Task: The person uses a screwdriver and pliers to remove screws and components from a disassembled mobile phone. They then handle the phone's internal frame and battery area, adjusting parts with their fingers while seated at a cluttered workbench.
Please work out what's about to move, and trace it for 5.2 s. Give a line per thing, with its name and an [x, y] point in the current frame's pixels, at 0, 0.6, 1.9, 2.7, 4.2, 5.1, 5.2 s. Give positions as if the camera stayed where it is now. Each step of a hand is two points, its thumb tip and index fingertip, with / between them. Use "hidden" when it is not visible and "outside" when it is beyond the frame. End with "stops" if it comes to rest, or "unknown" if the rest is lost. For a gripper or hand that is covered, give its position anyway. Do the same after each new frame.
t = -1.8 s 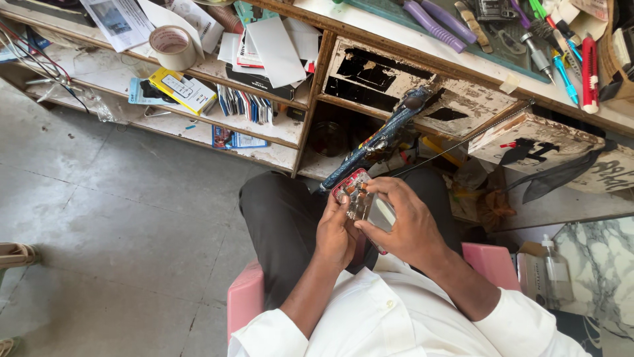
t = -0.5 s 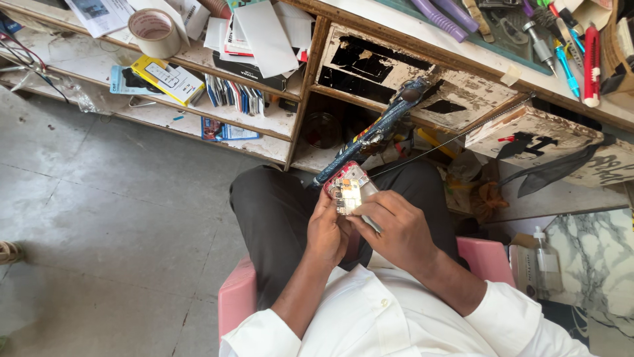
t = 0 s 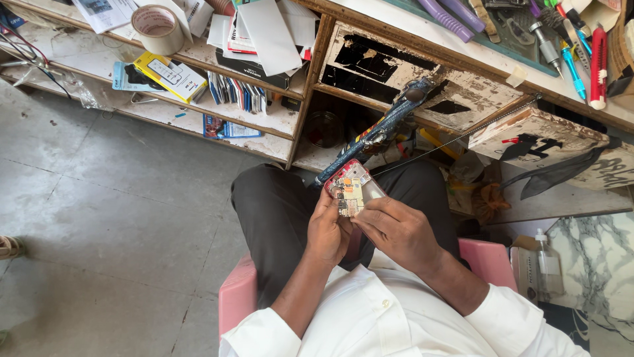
red phone frame: [359, 196] [364, 203] [369, 207] [370, 208] [370, 210] stops
phone circuit board with orange flex cable: [349, 196] [355, 193] [364, 187] [360, 189] stops
left hand: [338, 196]/[345, 174] [337, 191]/[347, 173] [327, 187]/[353, 177] [328, 188]/[355, 180] [355, 198]/[362, 182] [345, 194]/[358, 182] [345, 195]/[357, 182]
right hand: [356, 224]/[360, 216] [372, 212]/[372, 205] [389, 193]/[389, 185] [383, 194]/[382, 186] [380, 188]/[379, 183] [376, 203]/[377, 188] [374, 204]/[377, 189]

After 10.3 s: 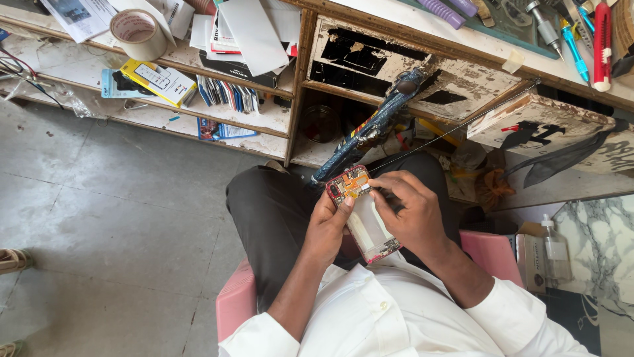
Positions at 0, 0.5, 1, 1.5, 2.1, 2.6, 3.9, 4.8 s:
phone circuit board with orange flex cable: [351, 183] [349, 184] [349, 184] [352, 186] [360, 193] [361, 194] [360, 190] [362, 195]
left hand: [351, 196]/[355, 183] [349, 194]/[354, 181] [354, 195]/[356, 181] [355, 196]/[359, 183] [363, 204]/[366, 191] [362, 205]/[364, 190] [362, 201]/[360, 185] [362, 203]/[364, 191]
right hand: [374, 194]/[372, 180] [372, 194]/[370, 182] [371, 191]/[373, 185] [367, 190]/[365, 174] [381, 187]/[371, 180] [382, 189]/[371, 182] [380, 205]/[382, 185] [386, 199]/[377, 189]

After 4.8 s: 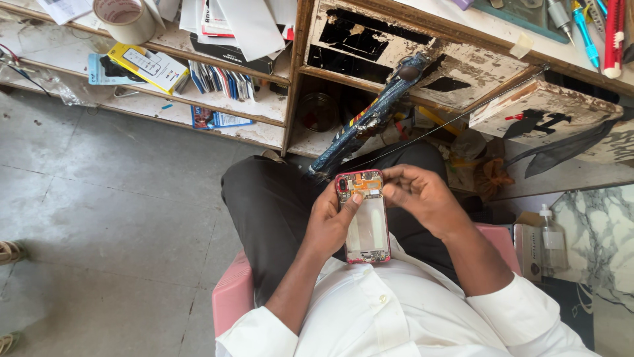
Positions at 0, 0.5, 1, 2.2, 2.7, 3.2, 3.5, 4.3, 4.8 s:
red phone frame: [364, 216] [365, 222] [366, 221] [376, 223] [376, 221] [372, 221] [371, 221] [371, 218] [364, 217]
phone circuit board with orange flex cable: [361, 185] [368, 194] [369, 193] [382, 199] [380, 197] [376, 197] [375, 196] [379, 194] [371, 190]
left hand: [361, 194]/[363, 181] [369, 203]/[368, 192] [369, 202]/[368, 190] [379, 209]/[371, 201] [376, 208]/[368, 204] [374, 206]/[370, 199] [374, 206]/[371, 198] [367, 200]/[373, 196] [359, 194]/[364, 193]
right hand: [385, 189]/[376, 180] [389, 188]/[381, 183] [390, 186]/[380, 182] [386, 191]/[383, 188] [380, 187]/[378, 187] [380, 184]/[372, 184] [379, 185]/[374, 183] [378, 190]/[372, 183] [378, 201]/[367, 177]

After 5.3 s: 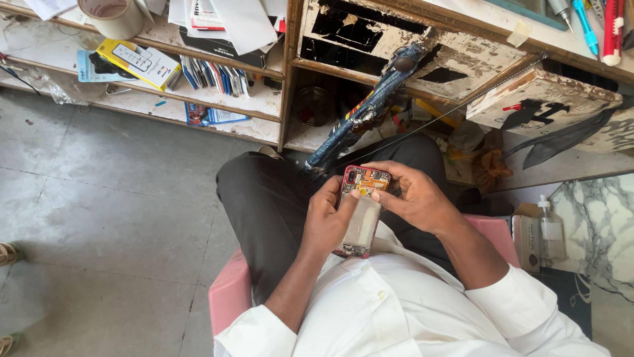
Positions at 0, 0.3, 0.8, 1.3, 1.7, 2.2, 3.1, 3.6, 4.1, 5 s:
phone circuit board with orange flex cable: [367, 182] [358, 181] [356, 186] [354, 185] [349, 181] [348, 182] [351, 181] [353, 184] [350, 177] [350, 177]
left hand: [360, 191]/[360, 187] [360, 190]/[356, 185] [361, 193]/[356, 188] [357, 193]/[353, 183] [351, 187]/[348, 178] [357, 189]/[349, 179] [354, 190]/[350, 178] [356, 192]/[353, 180] [342, 189]/[348, 173] [351, 184]/[350, 176]
right hand: [371, 196]/[359, 169] [377, 193]/[362, 170] [370, 192]/[362, 182] [372, 191]/[359, 175] [373, 192]/[358, 169] [370, 198]/[355, 172] [364, 193]/[356, 170] [360, 189]/[356, 175] [371, 180]/[357, 165] [372, 183]/[356, 166]

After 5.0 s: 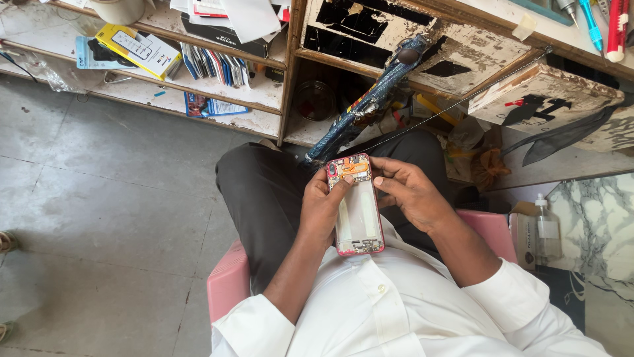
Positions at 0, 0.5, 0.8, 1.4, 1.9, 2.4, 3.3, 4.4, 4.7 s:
red phone frame: [355, 204] [350, 206] [356, 203] [358, 203] [363, 202] [362, 206] [370, 202] [364, 219] [368, 216]
phone circuit board with orange flex cable: [350, 171] [346, 173] [355, 170] [357, 172] [363, 169] [364, 174] [381, 172] [380, 206] [379, 209]
left hand: [351, 178]/[350, 169] [349, 178]/[346, 169] [357, 179]/[353, 169] [360, 182]/[356, 171] [346, 181]/[355, 167] [350, 181]/[357, 172] [365, 189]/[367, 172] [366, 215]/[361, 204] [370, 221]/[358, 211]
right hand: [372, 177]/[356, 159] [369, 184]/[353, 163] [365, 179]/[358, 166] [365, 178]/[363, 166] [371, 176]/[365, 162] [364, 181]/[365, 170] [369, 181]/[372, 161] [362, 209]/[357, 195] [364, 210]/[360, 198]

